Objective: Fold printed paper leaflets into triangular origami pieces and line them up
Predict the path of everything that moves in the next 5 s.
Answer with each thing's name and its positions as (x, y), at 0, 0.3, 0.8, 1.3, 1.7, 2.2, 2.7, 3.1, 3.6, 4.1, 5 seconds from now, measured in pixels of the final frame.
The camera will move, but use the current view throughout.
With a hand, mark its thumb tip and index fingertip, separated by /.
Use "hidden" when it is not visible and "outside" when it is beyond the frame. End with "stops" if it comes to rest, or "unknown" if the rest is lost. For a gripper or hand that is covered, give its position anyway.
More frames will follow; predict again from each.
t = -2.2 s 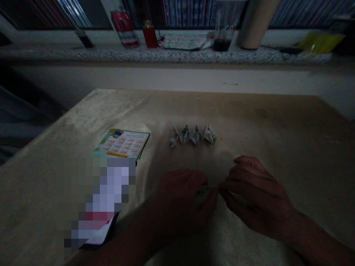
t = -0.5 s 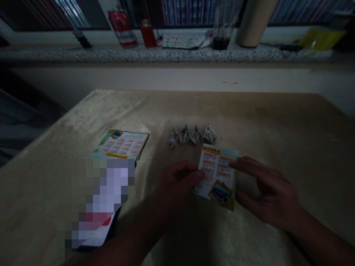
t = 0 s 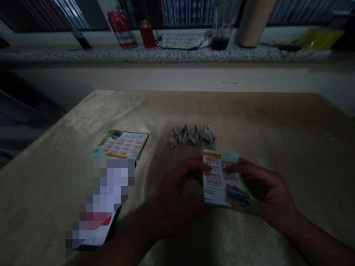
printed paper leaflet: (225, 181) (223, 175) (224, 177) (224, 175) (230, 174) (231, 201) (224, 188) (222, 191) (221, 193) stops
left hand: (218, 206)/(212, 171) (218, 194)/(210, 174) (215, 196)/(210, 173) (217, 192)/(213, 186) (204, 183)/(212, 177) (223, 201)/(225, 193) (214, 187)/(217, 182) (216, 188)/(221, 186) (216, 186)/(219, 187) (218, 192)/(220, 190) (225, 198)/(227, 198)
right hand: (233, 197)/(228, 174) (232, 192)/(227, 172) (231, 192)/(233, 173) (235, 194)/(238, 189) (236, 178)/(236, 189) (230, 186)/(221, 190) (234, 184)/(231, 180) (233, 184)/(231, 183) (231, 184)/(230, 182) (232, 187)/(229, 189) (228, 195)/(223, 194)

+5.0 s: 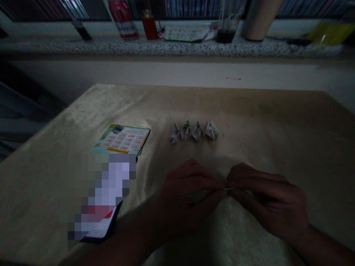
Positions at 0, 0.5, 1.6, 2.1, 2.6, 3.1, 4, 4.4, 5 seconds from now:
printed paper leaflet: (223, 191) (225, 191) (220, 198) (217, 193) (211, 186) (210, 187) (211, 188) (223, 167) (222, 168)
left hand: (228, 195)/(230, 195) (227, 195)/(230, 197) (218, 182)/(221, 186) (215, 174)/(214, 182) (208, 166)/(206, 174) (208, 165)/(205, 173) (206, 165)/(203, 172) (207, 167)/(213, 165) (213, 178)/(213, 179)
right hand: (231, 191)/(226, 191) (230, 192)/(225, 192) (228, 183)/(227, 189) (224, 182)/(221, 192) (219, 182)/(222, 196) (219, 187)/(227, 202) (227, 188)/(220, 180) (233, 177)/(231, 174) (229, 171)/(234, 152)

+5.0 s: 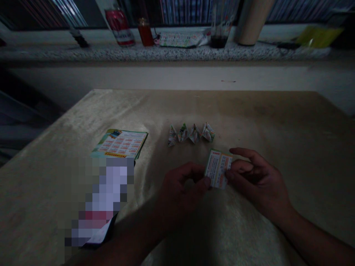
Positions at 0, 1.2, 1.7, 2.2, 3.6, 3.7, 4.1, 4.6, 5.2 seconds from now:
printed paper leaflet: (218, 169) (217, 180) (215, 181) (215, 191) (215, 171) (217, 171) (215, 195) (215, 200) (214, 179)
left hand: (210, 180)/(210, 180) (216, 185)/(211, 191) (213, 183)/(206, 190) (214, 181)/(212, 182) (198, 163)/(199, 160) (207, 172)/(206, 165) (216, 185)/(215, 182) (215, 186)/(214, 184) (219, 185)/(217, 181)
right hand: (225, 172)/(229, 153) (221, 183)/(226, 191) (220, 182)/(222, 185) (219, 181)/(222, 184) (225, 178)/(222, 178) (223, 175)/(224, 177) (220, 183)/(219, 187) (219, 187)/(218, 188) (219, 187)/(224, 190)

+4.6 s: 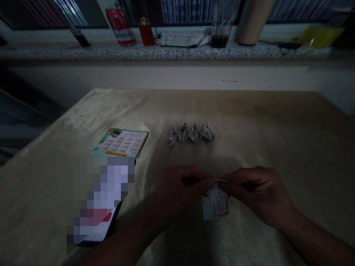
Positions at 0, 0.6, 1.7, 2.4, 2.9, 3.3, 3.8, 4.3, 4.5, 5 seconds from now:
printed paper leaflet: (215, 199) (215, 178) (232, 187) (210, 170) (209, 176) (214, 175) (209, 175) (210, 178) (209, 178) (207, 176)
left hand: (216, 185)/(214, 183) (220, 185)/(217, 181) (211, 189)/(218, 178) (209, 189)/(217, 172) (210, 190)/(216, 178) (208, 190)/(216, 185) (205, 195)/(211, 193) (204, 198)/(211, 195) (207, 196)/(208, 197) (199, 184)/(199, 186)
right hand: (219, 186)/(218, 188) (220, 186)/(225, 190) (232, 169)/(225, 167) (222, 182)/(221, 154) (219, 182)/(220, 156) (226, 180)/(217, 165) (220, 180)/(213, 177) (218, 182)/(211, 179) (218, 182)/(211, 180) (219, 184)/(213, 183)

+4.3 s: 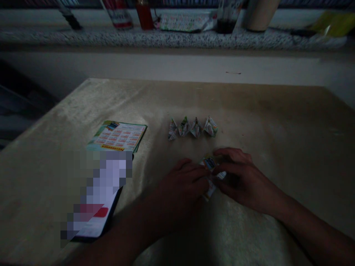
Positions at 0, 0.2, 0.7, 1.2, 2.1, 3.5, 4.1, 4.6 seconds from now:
left hand: (204, 194)/(212, 191) (208, 192)/(209, 193) (199, 180)/(199, 182) (199, 178)/(198, 178) (199, 176)/(195, 179) (200, 175)/(195, 179) (199, 180)/(203, 174) (206, 182)/(200, 173)
right hand: (218, 178)/(212, 175) (219, 178)/(212, 176) (220, 180)/(214, 179) (217, 186)/(208, 173) (215, 185)/(209, 177) (215, 186)/(203, 174) (215, 185)/(203, 175) (216, 183)/(201, 175)

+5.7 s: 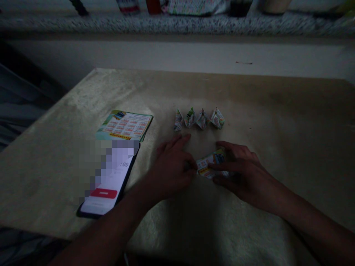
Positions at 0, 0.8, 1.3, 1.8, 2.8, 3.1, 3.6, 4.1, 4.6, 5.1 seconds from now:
printed paper leaflet: (211, 164) (216, 160) (233, 186) (234, 191) (230, 159) (229, 157) (229, 157) (229, 156) (222, 157) (223, 159)
left hand: (189, 171)/(194, 170) (211, 165)/(211, 160) (208, 172)/(219, 162) (214, 190)/(234, 165) (218, 170)/(213, 177) (221, 163)/(202, 172) (223, 161)/(202, 169) (222, 160)/(197, 167) (229, 169)/(193, 155) (231, 172)/(195, 157)
right hand: (218, 176)/(209, 168) (223, 170)/(223, 172) (251, 176)/(237, 177) (256, 186)/(239, 183) (237, 170)/(242, 175) (236, 164)/(239, 172) (238, 164)/(241, 176) (237, 163)/(240, 176) (229, 166)/(235, 177) (227, 172)/(230, 182)

